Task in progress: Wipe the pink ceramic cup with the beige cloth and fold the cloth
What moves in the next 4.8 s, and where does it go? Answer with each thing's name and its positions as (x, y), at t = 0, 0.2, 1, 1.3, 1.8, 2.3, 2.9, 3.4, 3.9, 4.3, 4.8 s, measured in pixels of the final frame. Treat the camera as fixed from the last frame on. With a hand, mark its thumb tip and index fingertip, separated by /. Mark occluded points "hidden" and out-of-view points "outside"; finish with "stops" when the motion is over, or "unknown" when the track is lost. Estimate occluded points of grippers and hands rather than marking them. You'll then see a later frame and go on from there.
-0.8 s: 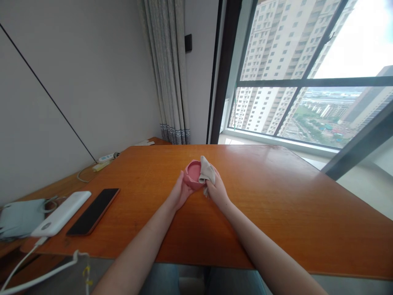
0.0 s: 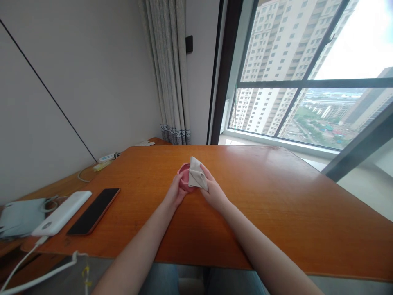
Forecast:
pink ceramic cup: (187, 177) (183, 175) (190, 183) (188, 179) (190, 177) (190, 180) (189, 177) (190, 186) (183, 175) (192, 178) (191, 186)
left hand: (184, 172)/(186, 167) (182, 171)/(183, 167) (182, 170)/(194, 170) (182, 171)/(189, 168) (185, 171)/(192, 165) (184, 171)/(190, 168) (187, 172)/(193, 165) (185, 171)/(195, 174) (181, 169)/(186, 162) (189, 175)/(195, 165) (185, 173)/(192, 171)
right hand: (200, 186)/(192, 175) (195, 190)/(188, 175) (201, 186)/(195, 176) (200, 184)/(194, 171) (199, 186)/(194, 178) (202, 184)/(196, 170) (201, 184)/(195, 177) (200, 189)/(195, 182) (197, 187)/(190, 175) (204, 185)/(200, 178) (202, 185)/(197, 176)

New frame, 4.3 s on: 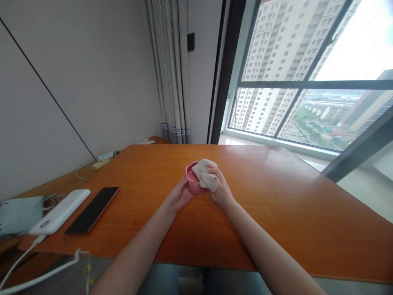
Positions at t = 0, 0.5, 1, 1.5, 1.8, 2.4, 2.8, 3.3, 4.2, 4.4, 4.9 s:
pink ceramic cup: (193, 178) (192, 185) (189, 178) (187, 175) (193, 176) (192, 175) (199, 175) (203, 190) (187, 174) (196, 175) (201, 194)
beige cloth: (206, 174) (201, 177) (199, 174) (207, 172) (220, 170) (208, 176) (216, 170) (205, 171) (205, 173) (213, 173) (204, 175)
left hand: (191, 174)/(196, 164) (186, 172)/(193, 170) (184, 169)/(189, 168) (179, 169)/(183, 167) (184, 171)/(190, 168) (184, 171)/(192, 168) (198, 179)/(194, 170) (192, 175)/(202, 177) (183, 170)/(182, 168) (191, 175)/(188, 171) (197, 180)/(201, 180)
right hand: (206, 184)/(201, 178) (203, 185)/(199, 176) (202, 185)/(196, 172) (209, 174)/(207, 166) (228, 166)/(223, 165) (206, 177)/(202, 173) (213, 172)/(211, 166) (208, 177)/(203, 174) (202, 176)/(199, 169) (203, 176)/(206, 167) (205, 178)/(201, 175)

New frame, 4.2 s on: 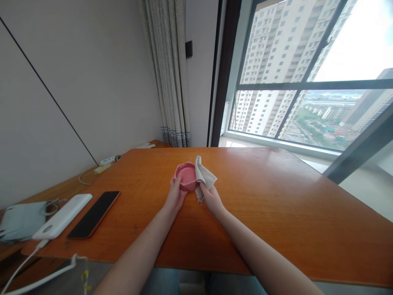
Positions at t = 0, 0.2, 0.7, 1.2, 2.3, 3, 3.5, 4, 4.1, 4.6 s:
pink ceramic cup: (187, 177) (195, 178) (201, 198) (192, 181) (190, 182) (200, 195) (191, 183) (204, 184) (202, 191) (191, 181)
beige cloth: (204, 176) (212, 176) (203, 178) (208, 175) hidden (203, 174) (206, 174) (217, 169) (208, 172) (207, 174)
left hand: (182, 174)/(181, 171) (190, 178)/(188, 174) (196, 184)/(201, 184) (188, 176)/(190, 173) (183, 174)/(188, 171) (193, 181)/(201, 182) (182, 175)/(189, 172) (192, 178)/(200, 179) (195, 182)/(199, 182) (184, 175)/(187, 173)

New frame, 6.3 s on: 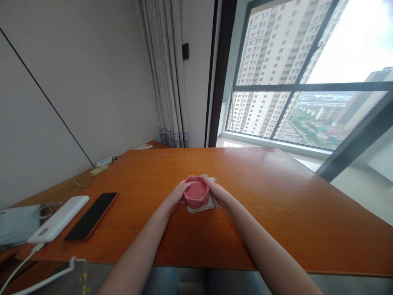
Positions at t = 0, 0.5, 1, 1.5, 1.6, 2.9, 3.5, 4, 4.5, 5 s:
pink ceramic cup: (196, 192) (191, 180) (204, 188) (193, 179) (192, 179) (195, 182) (199, 186) (193, 177) stops
beige cloth: (206, 199) (204, 191) (212, 198) (205, 191) (205, 191) (204, 195) (208, 200) (206, 190) (206, 190) (203, 193)
left hand: (192, 184)/(194, 180) (184, 177)/(183, 174) (197, 186)/(201, 181) (185, 175)/(192, 176) (186, 176)/(191, 176) unknown
right hand: (201, 178)/(197, 181) (202, 177)/(197, 175) (208, 172)/(206, 177) (205, 176)/(202, 176) (204, 177)/(201, 176) (205, 176)/(201, 177) (205, 174)/(202, 177) (204, 179)/(203, 178) (205, 182)/(205, 178) (199, 183)/(199, 181)

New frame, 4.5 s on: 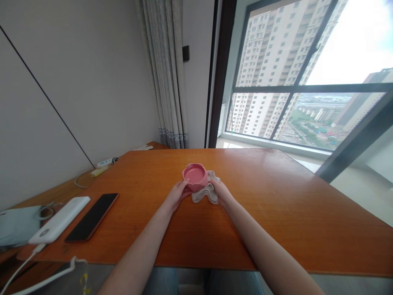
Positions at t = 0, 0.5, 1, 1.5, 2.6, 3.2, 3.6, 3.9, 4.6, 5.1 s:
pink ceramic cup: (195, 177) (193, 177) (194, 179) (195, 181) (264, 181) (268, 182) stops
beige cloth: (206, 191) (204, 194) (209, 188) (207, 203) (211, 201) (211, 201) (209, 200) (208, 201) (202, 194) (200, 192)
left hand: (189, 179)/(192, 182) (189, 178)/(192, 180) (188, 182)/(191, 182) (189, 183)/(191, 182) (200, 195)/(202, 193) (200, 194)/(202, 193) (191, 197)/(198, 187) (191, 196)/(195, 195) unknown
right hand: (206, 183)/(205, 179) (200, 184)/(200, 181) (209, 179)/(209, 178) (208, 187)/(209, 184) (275, 181)/(270, 182) (279, 180)/(277, 181) (222, 186)/(219, 184) (214, 190)/(214, 192) (224, 182)/(225, 183) (226, 184)/(230, 184)

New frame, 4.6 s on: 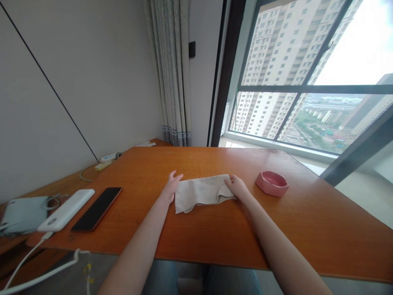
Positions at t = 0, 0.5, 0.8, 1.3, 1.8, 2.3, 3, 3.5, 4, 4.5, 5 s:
beige cloth: (203, 192) (202, 189) (198, 190) (200, 186) (201, 187) (201, 187) (200, 186) (197, 185) (204, 183) (210, 185) (210, 186)
right hand: (226, 180)/(227, 182) (227, 183)/(231, 183) (225, 189)/(229, 190) (227, 186)/(229, 188) (230, 188)/(231, 188) (232, 191)/(230, 187) (206, 190)/(210, 181) (205, 190)/(211, 180) (209, 181)/(208, 177) (222, 184)/(218, 179) (222, 193)/(217, 188)

